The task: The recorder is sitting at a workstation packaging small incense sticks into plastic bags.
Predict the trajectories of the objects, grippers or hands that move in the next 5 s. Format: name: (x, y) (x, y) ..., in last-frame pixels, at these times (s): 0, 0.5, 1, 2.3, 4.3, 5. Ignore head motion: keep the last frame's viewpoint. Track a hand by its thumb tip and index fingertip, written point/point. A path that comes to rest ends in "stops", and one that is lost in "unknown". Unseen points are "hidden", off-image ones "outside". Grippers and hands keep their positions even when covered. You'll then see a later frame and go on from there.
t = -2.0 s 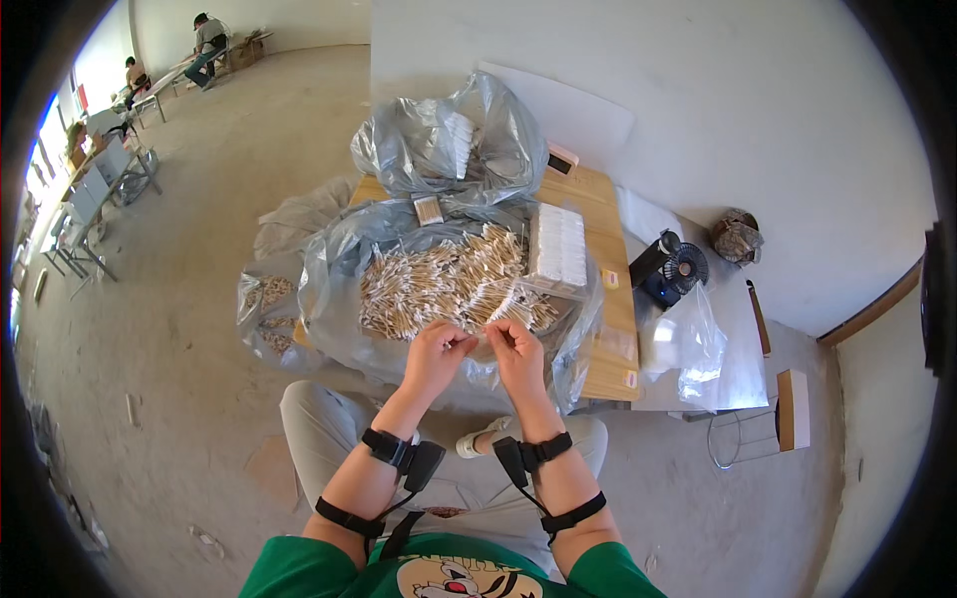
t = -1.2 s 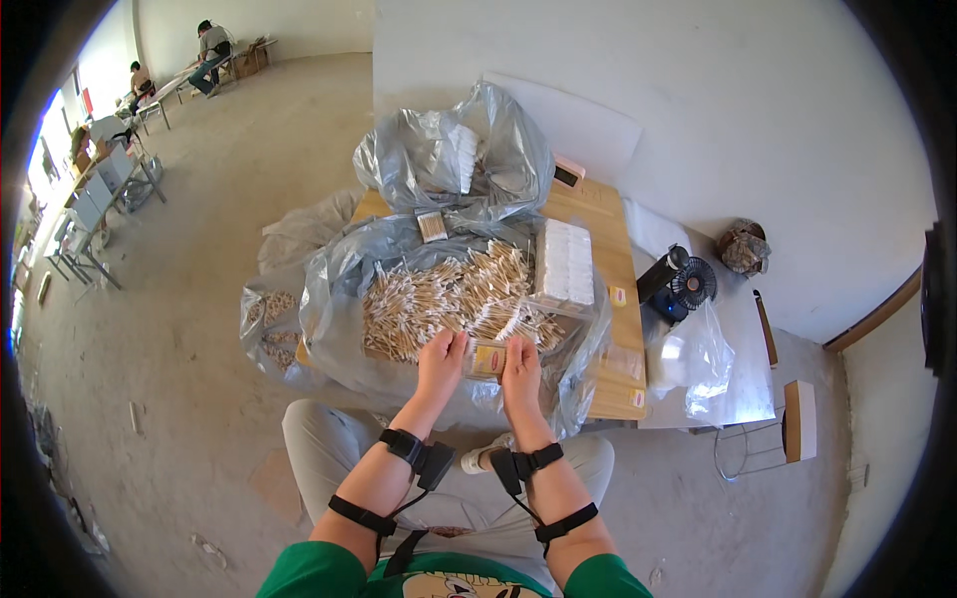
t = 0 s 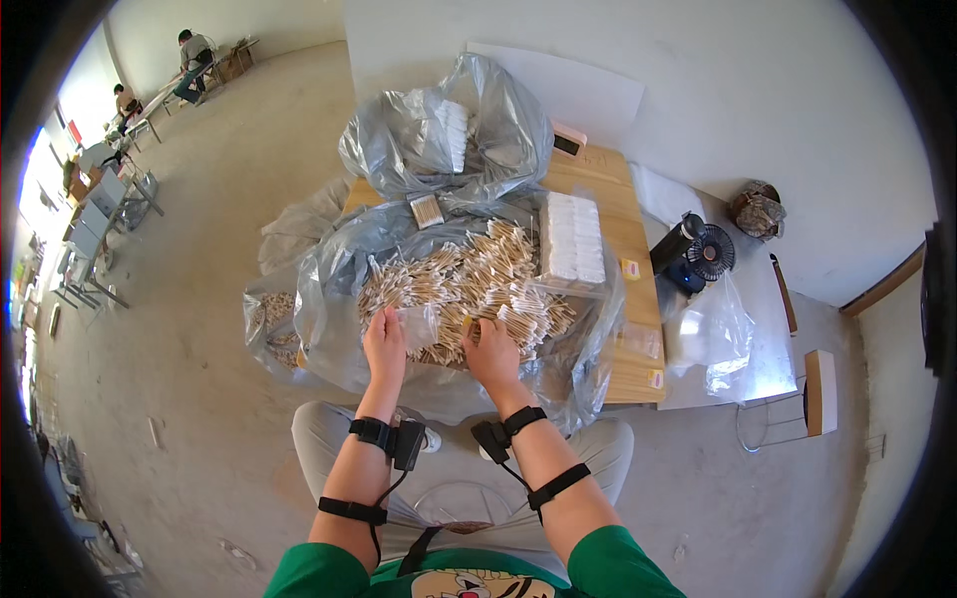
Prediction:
small clear plastic bag: (417, 324) (424, 343) (455, 342) (456, 332) (655, 347) (641, 345)
small yellow label card: (473, 330) (521, 336) (574, 342) (658, 372) (657, 382) (657, 382)
small clear plastic bag: (426, 211) (426, 211) (426, 211) (426, 211) (430, 216) (426, 233)
bundle of cotton swabs: (426, 211) (426, 211) (426, 211) (426, 211) (430, 216) (426, 233)
left hand: (392, 309)/(397, 327) (406, 323)/(410, 340) (440, 319)/(444, 336) (417, 310)/(431, 326) (437, 231)/(434, 220) (428, 251)/(424, 247)
right hand: (467, 340)/(480, 326) (490, 327)/(485, 318) (584, 345)/(582, 327) (663, 368)/(663, 371) (612, 348)/(629, 331) (625, 346)/(641, 336)

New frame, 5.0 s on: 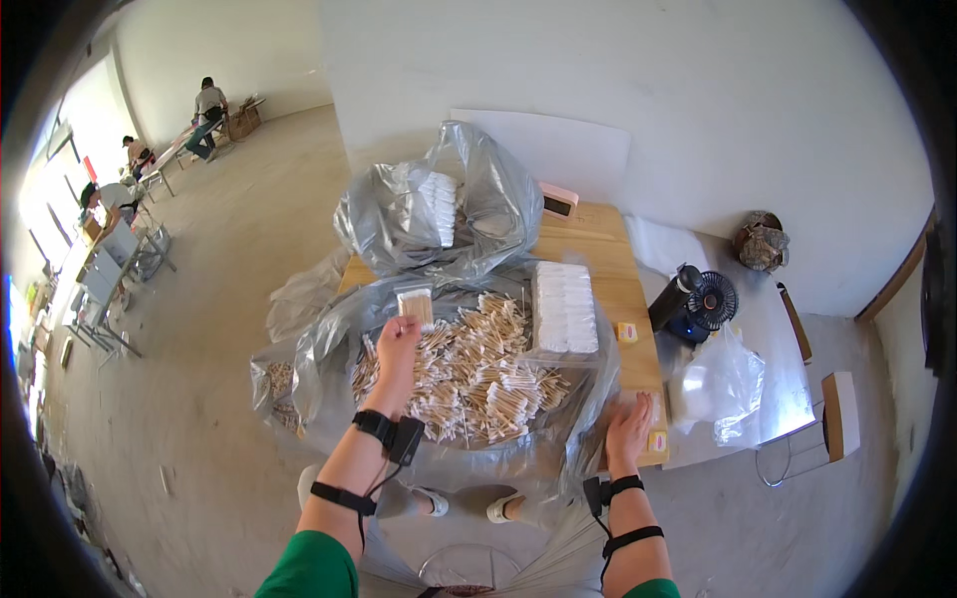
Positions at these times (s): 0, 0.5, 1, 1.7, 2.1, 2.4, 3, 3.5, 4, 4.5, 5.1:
small clear plastic bag: (416, 308) (489, 419) (465, 464) (464, 453) (466, 455) (459, 453) (479, 439) (471, 430) (473, 427) (472, 426) (454, 411)
bundle of cotton swabs: (416, 308) (490, 422) (480, 434) (466, 454) (468, 454) (461, 452) (481, 438) (474, 432) (483, 429) (479, 426) (464, 410)
left hand: (418, 325)/(415, 322) (474, 437)/(475, 431) (459, 442)/(469, 460) (473, 467)/(470, 466) (466, 468)/(461, 466) (459, 468)/(451, 468) (450, 434)/(454, 438) (464, 426)/(456, 422) (449, 413)/(444, 418) (453, 409)/(448, 419) (431, 391)/(433, 400)
right hand: (624, 407)/(641, 395) (508, 416)/(507, 413) (476, 470)/(471, 457) (481, 473)/(476, 453) (488, 462)/(486, 448) (476, 464)/(480, 448) (506, 442)/(500, 434) (479, 407)/(478, 409) (513, 410)/(496, 415) (501, 408)/(496, 421) (481, 388)/(480, 397)

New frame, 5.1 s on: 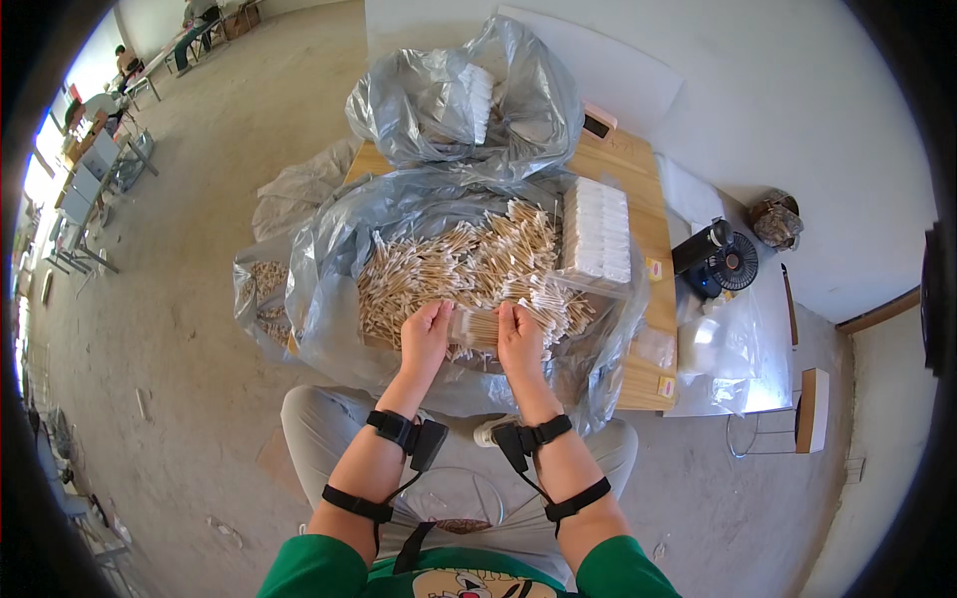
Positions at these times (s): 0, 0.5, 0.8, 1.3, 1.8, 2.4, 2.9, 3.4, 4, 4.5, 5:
small clear plastic bag: (473, 329) (457, 315) (439, 302) (400, 293) (406, 333) (419, 337) (435, 338) (506, 368) (657, 344) stops
small yellow label card: hidden hidden hidden (461, 312) (557, 334) (645, 354) (660, 384) stops
bundle of cotton swabs: (481, 329) (487, 318) (505, 303) (491, 314) (503, 296) hidden hidden hidden hidden hidden hidden
left hand: (449, 304)/(448, 314) (429, 293)/(424, 307) (410, 280)/(406, 293) (371, 277)/(373, 278) (374, 319)/(376, 323) (391, 320)/(397, 329) (409, 316)/(412, 326) (485, 342)/(486, 350) (427, 310)/(415, 278) (427, 315)/(417, 288) (438, 318)/(428, 291)
right hand: (504, 306)/(499, 316) (511, 298)/(507, 312) (528, 285)/(526, 296) (465, 344)/(459, 330) (462, 330)/(458, 310) (650, 350)/(651, 347) (672, 373)/(677, 366) (627, 373)/(632, 367) (672, 354)/(688, 349) (613, 303)/(618, 297) (522, 247)/(521, 241)

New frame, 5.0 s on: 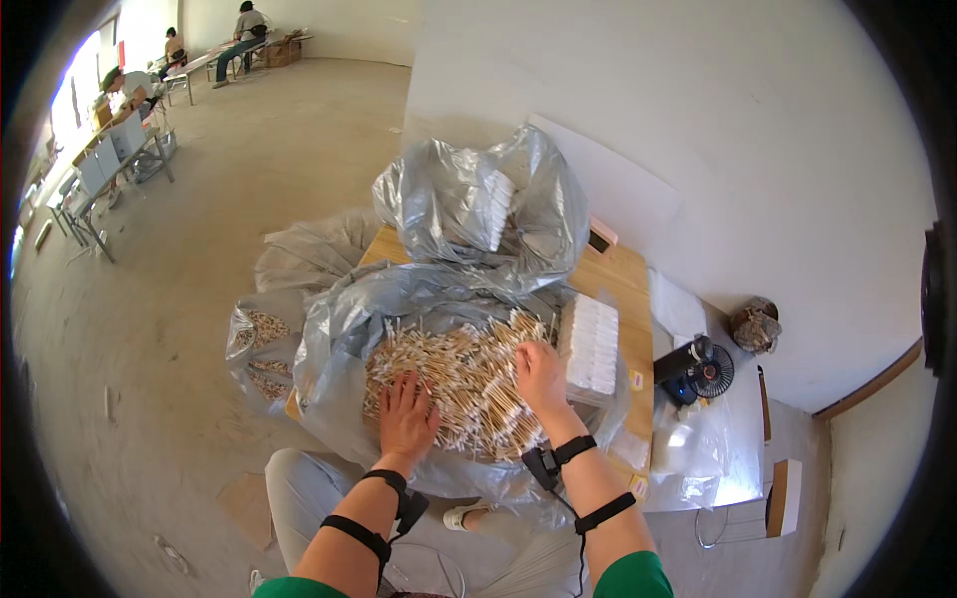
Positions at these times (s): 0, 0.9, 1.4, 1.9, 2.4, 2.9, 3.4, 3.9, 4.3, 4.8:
large clear zip bag: (487, 208) (487, 208) (485, 201) (511, 221) (510, 428) (530, 465) (497, 458) (530, 523) (520, 510) (511, 459)
bunch of cotton swab packets: (489, 208) (489, 208) (485, 201) (511, 221) (509, 428) (529, 463) (497, 456) (529, 519) (519, 507) (510, 457)
left hand: (434, 409)/(428, 382) (436, 416)/(430, 396) (435, 421)/(430, 398) (435, 417)/(428, 395) (426, 396)/(420, 375) (442, 388)/(427, 362) (467, 464)/(436, 421) (485, 529)/(459, 442) (455, 488)/(470, 425) (494, 443)/(483, 412)
right hand: (520, 354)/(521, 349) (436, 247)/(439, 226) (454, 247)/(493, 223) (543, 259)/(523, 250) (553, 469)/(529, 449) (570, 492)/(534, 473) (571, 498)/(535, 481) (617, 480)/(648, 450) (573, 487)/(572, 480) (506, 472)/(512, 468)

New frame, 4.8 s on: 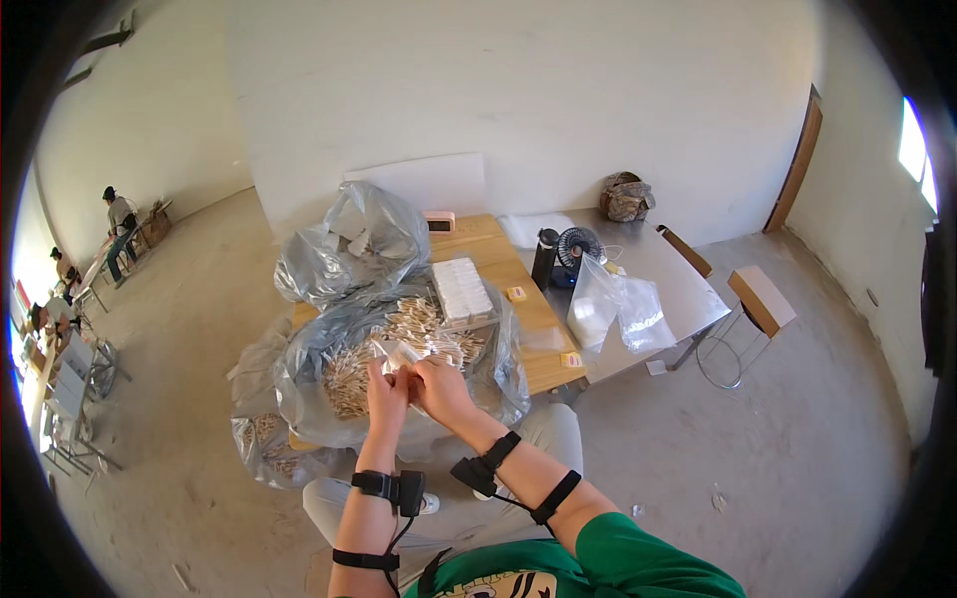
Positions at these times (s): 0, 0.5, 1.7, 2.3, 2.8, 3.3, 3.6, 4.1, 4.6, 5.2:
large clear zip bag: (407, 366) (419, 369) (417, 379) (418, 379) (415, 377) (417, 371) (412, 372) (405, 331) (381, 295) (368, 296)
bunch of cotton swab packets: (407, 366) (419, 369) (419, 378) (421, 380) (418, 377) (419, 369) (413, 371) (409, 334) (384, 297) (374, 303)
left hand: (404, 371)/(388, 358) (415, 370)/(399, 356) (410, 366)/(413, 373) (414, 368)/(417, 374) (413, 372)/(413, 377) (373, 364)/(373, 369) (381, 356)/(374, 364) (353, 328)/(370, 329) (317, 322)/(317, 318) (335, 280)/(337, 273)
right hand: (413, 379)/(417, 376) (421, 379)/(427, 367) (421, 372)/(424, 370) (419, 377)/(427, 371) (420, 374)/(425, 369) (446, 321)/(450, 321) (430, 330)/(435, 331) (478, 343)/(468, 351) (407, 277)/(414, 251) (383, 281)/(383, 246)

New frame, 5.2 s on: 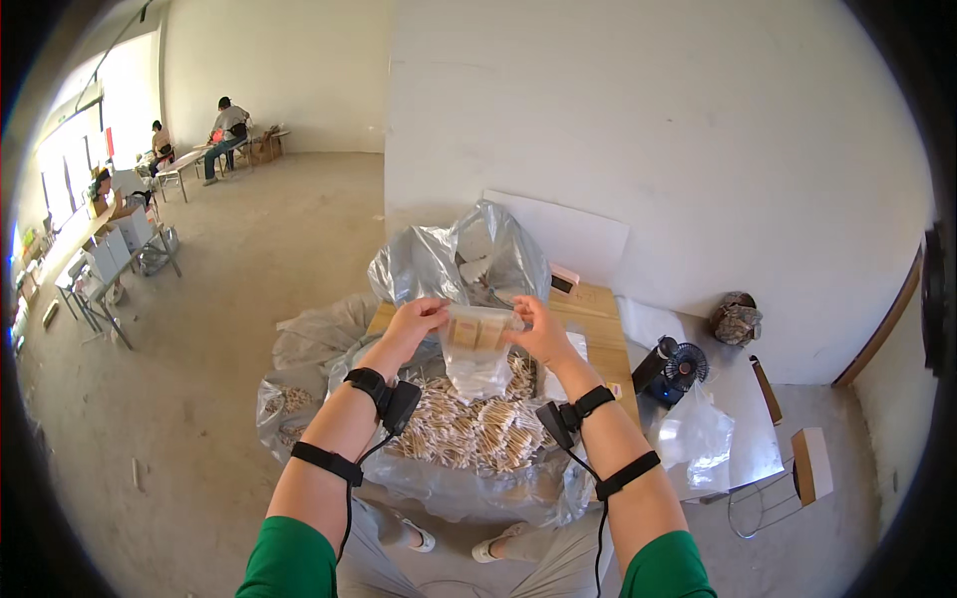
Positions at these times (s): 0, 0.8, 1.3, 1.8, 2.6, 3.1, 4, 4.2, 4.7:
large clear zip bag: (478, 348) (490, 309) (497, 275) (497, 284) (508, 399) (514, 375) (527, 369) (536, 374) (547, 421)
bunch of cotton swab packets: (478, 353) (485, 344) (468, 379) (468, 379) hidden hidden hidden hidden hidden
left hand: (447, 312)/(450, 303) (456, 237)/(443, 243) (457, 200)/(442, 207) (460, 181)/(444, 210) (519, 311)/(504, 315) (518, 311)/(501, 320) (433, 320)/(445, 332) (456, 353)/(453, 358) (482, 381)/(475, 384)
right hand: (501, 338)/(514, 299) (553, 242)/(563, 250) (563, 215)/(574, 223) (585, 230)/(596, 246) (567, 267)/(565, 273) (580, 264)/(577, 279) (629, 313)/(633, 329) (634, 329)/(627, 347) (614, 439)/(605, 451)

